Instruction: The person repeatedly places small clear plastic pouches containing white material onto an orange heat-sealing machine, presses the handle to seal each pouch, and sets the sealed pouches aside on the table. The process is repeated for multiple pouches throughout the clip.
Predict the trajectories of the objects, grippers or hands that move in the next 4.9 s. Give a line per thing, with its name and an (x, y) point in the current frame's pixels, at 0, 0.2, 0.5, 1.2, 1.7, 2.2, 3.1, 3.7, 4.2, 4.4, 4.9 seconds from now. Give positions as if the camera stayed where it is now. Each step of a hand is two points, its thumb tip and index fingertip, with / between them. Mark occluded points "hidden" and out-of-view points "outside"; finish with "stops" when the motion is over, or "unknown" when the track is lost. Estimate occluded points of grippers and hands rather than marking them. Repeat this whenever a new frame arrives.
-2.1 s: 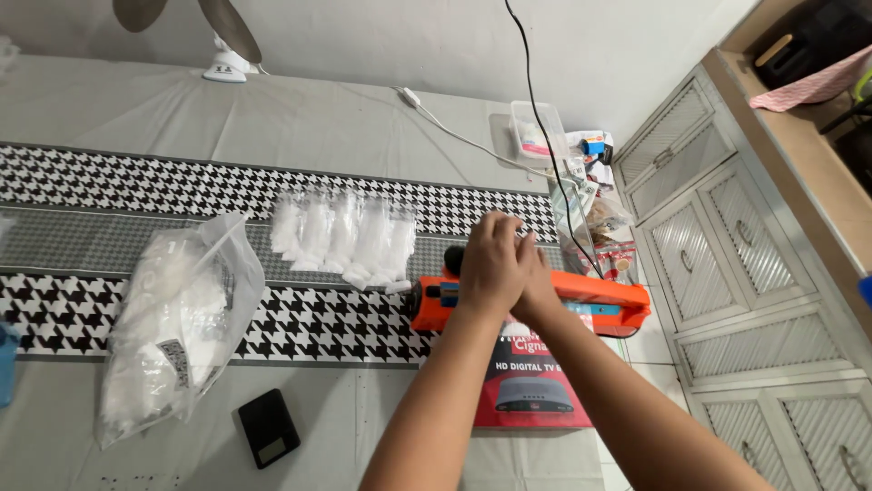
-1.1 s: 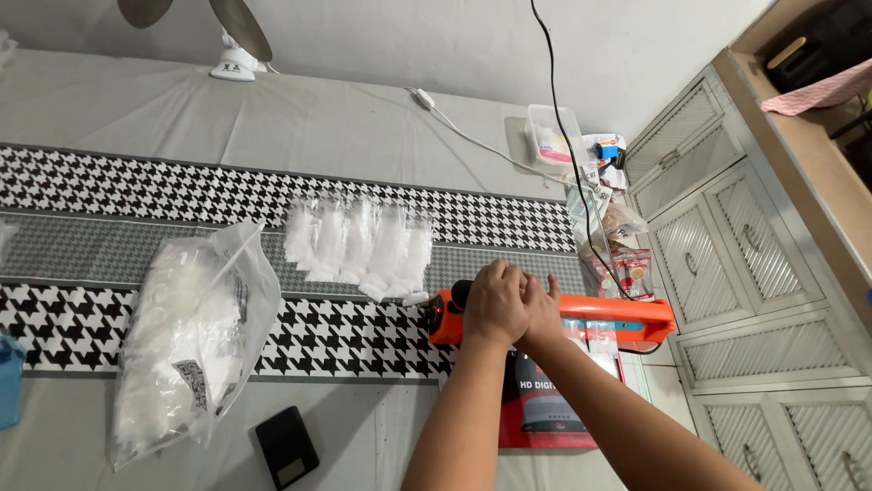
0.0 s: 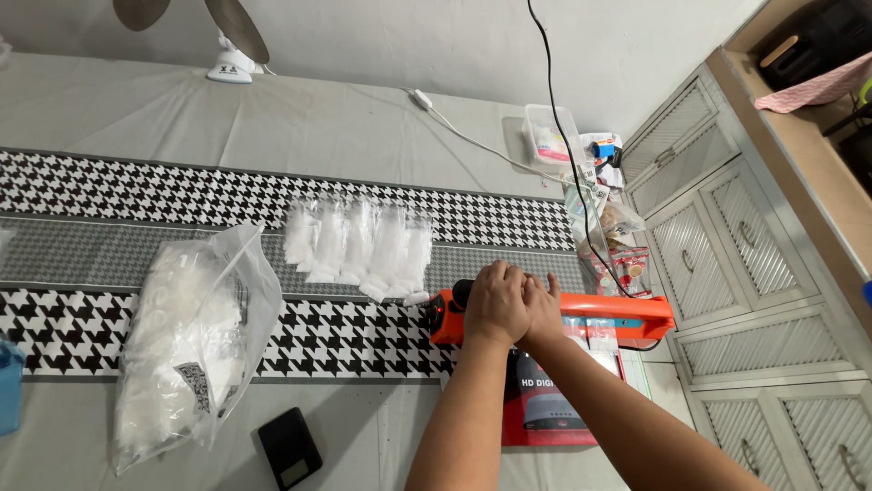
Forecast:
small clear pouch of white material: hidden hidden hidden hidden hidden hidden hidden (487, 347) (546, 379) (546, 388) hidden
bunch of small clear pouches: hidden hidden hidden hidden hidden hidden (381, 218) (485, 349) (561, 388) (561, 400) (584, 406)
left hand: (529, 281)/(518, 282) (529, 281)/(518, 282) (529, 281)/(518, 282) (530, 278)/(519, 281) (384, 304)/(380, 301) (386, 265)/(387, 260) (407, 234)/(404, 233) (485, 335)/(485, 322) (537, 365)/(528, 364) (543, 368)/(536, 364) (565, 417)/(550, 367)
right hand: (496, 307)/(508, 280) (496, 306)/(507, 280) (496, 306)/(507, 281) (497, 308)/(509, 282) (416, 304)/(407, 290) (386, 360)/(390, 328) (385, 368)/(390, 331) (479, 360)/(473, 353) (558, 369)/(539, 367) (561, 379)/(550, 376) (597, 379)/(585, 392)

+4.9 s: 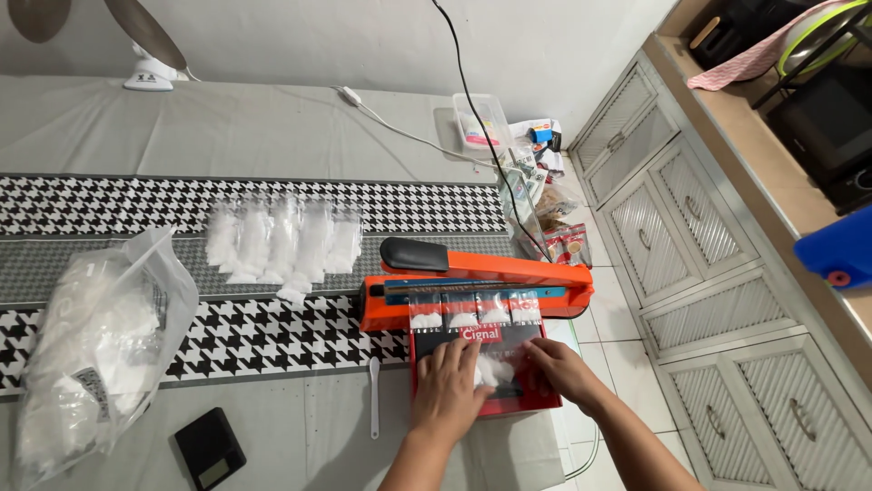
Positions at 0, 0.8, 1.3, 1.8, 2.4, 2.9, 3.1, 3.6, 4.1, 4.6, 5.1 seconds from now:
small clear pouch of white material: (425, 312) (429, 312) (450, 307) (478, 304) (498, 310) (495, 323) (481, 320) (378, 326) (263, 331) hidden hidden
small clear pouch of white material: (461, 311) (461, 311) (461, 311) (483, 305) (499, 312) (497, 323) (482, 319) (375, 327) (257, 332) hidden hidden
small clear pouch of white material: (493, 308) (493, 308) (493, 308) (493, 308) (502, 312) (498, 322) (483, 319) (376, 327) (260, 331) hidden hidden
small clear pouch of white material: (525, 307) (525, 307) (525, 307) (525, 307) (525, 307) (508, 312) (486, 312) (379, 323) (263, 330) hidden hidden
left hand: (492, 387)/(475, 340) (414, 298)/(408, 310) (445, 295)/(439, 303) (474, 293)/(465, 298) (491, 297)/(480, 300) (494, 312)/(483, 316) (470, 302)/(462, 310) (329, 312)/(319, 322) (132, 389)/(108, 359) (145, 385)/(127, 350) (453, 371)/(439, 347)
right hand: (525, 347)/(518, 362) (515, 351)/(522, 346) (520, 346)/(521, 343) (520, 346)/(521, 342) (536, 327)/(536, 327) (531, 293)/(528, 299) (507, 294)/(501, 298) (380, 315)/(371, 316) (265, 317)/(262, 322) (262, 324)/(260, 323) (459, 297)/(454, 293)

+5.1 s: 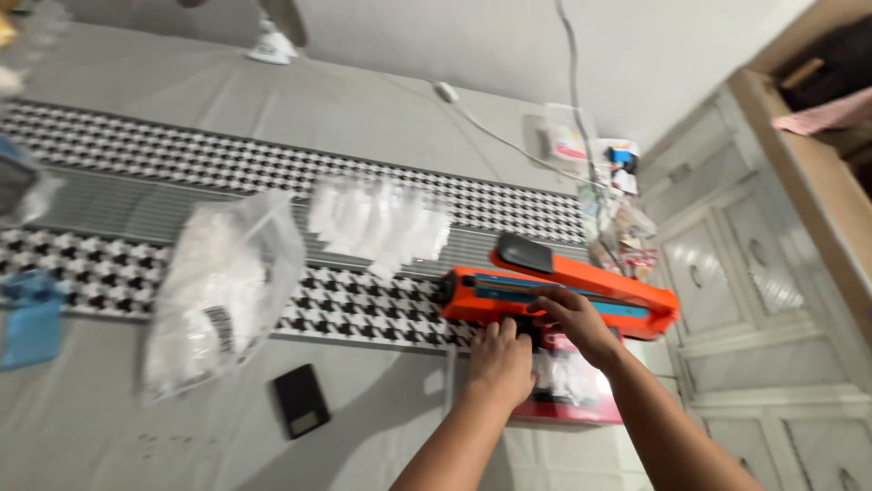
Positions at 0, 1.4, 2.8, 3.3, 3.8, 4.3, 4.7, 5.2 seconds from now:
small clear pouch of white material: hidden (614, 343) (612, 326) stops
small clear pouch of white material: hidden hidden hidden hidden (600, 348) (571, 318) stops
left hand: (533, 372)/(520, 346) (603, 336)/(587, 332) (585, 316)/(576, 318) (582, 303)/(572, 315) (593, 332)/(585, 333) (556, 311)/(552, 317) (560, 310)/(555, 315) (564, 309)/(557, 318)
right hand: (542, 301)/(532, 297) (619, 329)/(608, 333) (619, 360)/(611, 346) (621, 356)/(613, 354) (616, 339)/(604, 344) (598, 359)/(587, 357) stops

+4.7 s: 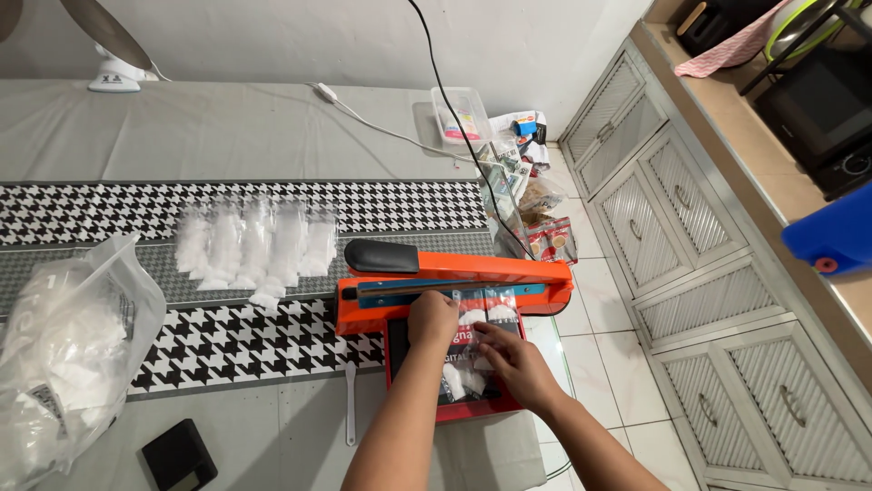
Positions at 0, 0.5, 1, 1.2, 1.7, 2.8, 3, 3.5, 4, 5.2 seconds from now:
small clear pouch of white material: hidden hidden (464, 347) (448, 333) (433, 309) stops
small clear pouch of white material: hidden hidden hidden hidden hidden (475, 356) (465, 360) (399, 314) (399, 311) (386, 315)
left hand: (454, 301)/(453, 307) (457, 299)/(454, 309) (459, 335)/(456, 331) (437, 323)/(433, 325) (423, 298)/(420, 310) (468, 367)/(462, 354) (452, 356)/(450, 354) (390, 301)/(387, 304) (388, 310)/(385, 318) (348, 275)/(344, 279)
right hand: (484, 348)/(479, 347) (485, 347)/(480, 347) (470, 338)/(462, 338) (466, 337)/(462, 322) (443, 362)/(441, 343) (489, 346)/(486, 336) (484, 351)/(481, 339) (411, 371)/(403, 352) (406, 367)/(397, 348) (425, 319)/(419, 302)

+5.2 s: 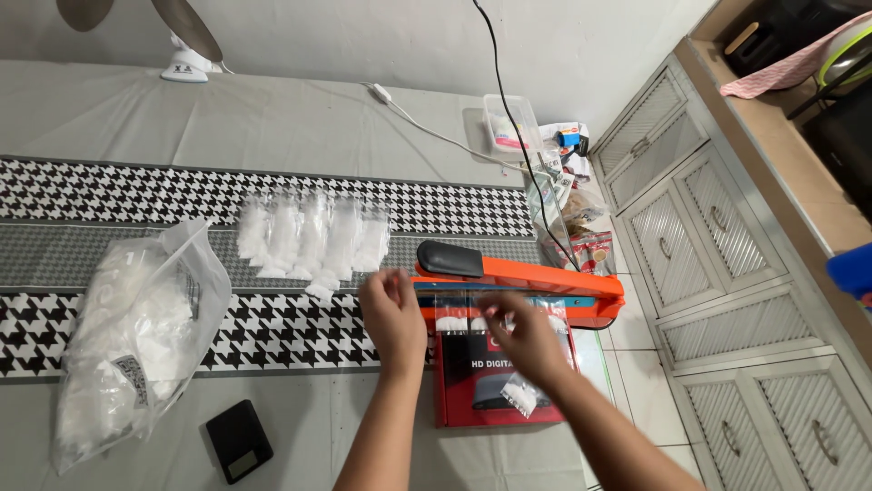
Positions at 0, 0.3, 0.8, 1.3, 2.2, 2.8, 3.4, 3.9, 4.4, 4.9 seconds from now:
left hand: (412, 274)/(406, 277) (499, 231)/(479, 216) (494, 257)/(473, 252) (493, 265)/(471, 265) (488, 265)/(470, 267) (487, 268)/(470, 266) (487, 267)/(470, 266) (457, 265)/(451, 261) (318, 291)/(309, 291) (337, 278)/(309, 271)
right hand: (485, 323)/(478, 306) (474, 267)/(473, 241) (448, 301)/(455, 254) (448, 304)/(457, 257) (448, 306)/(458, 259) (447, 303)/(458, 258) (448, 304)/(457, 258) (447, 281)/(453, 256) (344, 325)/(336, 308) (351, 376)/(356, 337)

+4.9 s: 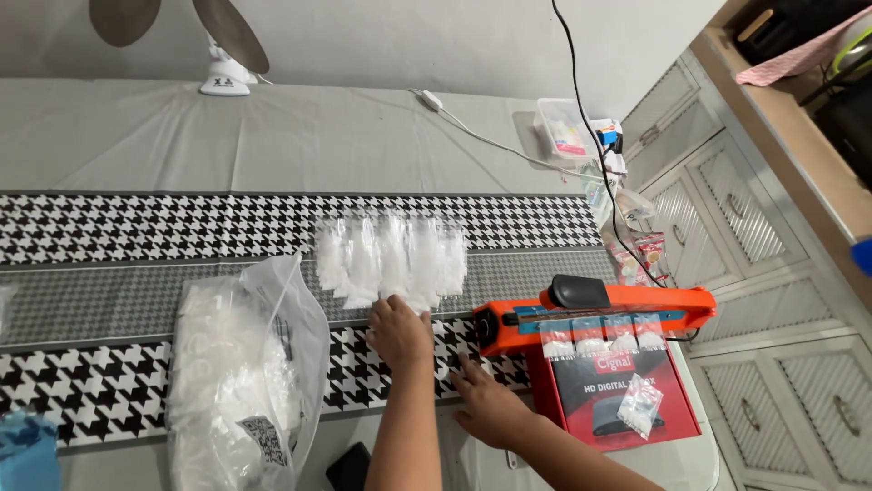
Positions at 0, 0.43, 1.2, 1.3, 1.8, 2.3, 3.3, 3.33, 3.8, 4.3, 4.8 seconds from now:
few small clear pouches: hidden hidden (432, 299) (432, 300) (457, 348) (462, 360) (561, 370) (565, 371) (610, 406) (603, 411) (603, 411)
left hand: (426, 313)/(394, 307) (438, 300)/(410, 290) (429, 298)/(418, 296) (430, 296)/(423, 298) (459, 323)/(453, 331) (389, 315)/(349, 324) (505, 349)/(491, 349) (524, 357)/(507, 356) (594, 388)/(595, 387) (585, 370)/(573, 351) (560, 336)/(552, 348)
right hand: (457, 419)/(452, 375) (456, 422)/(449, 374) (456, 426)/(450, 378) (456, 424)/(450, 377) (461, 341)/(455, 336) (466, 360)/(463, 362) (568, 367)/(571, 366) (573, 368)/(579, 367) (628, 388)/(628, 393) (654, 375)/(644, 369) (643, 380)/(633, 373)

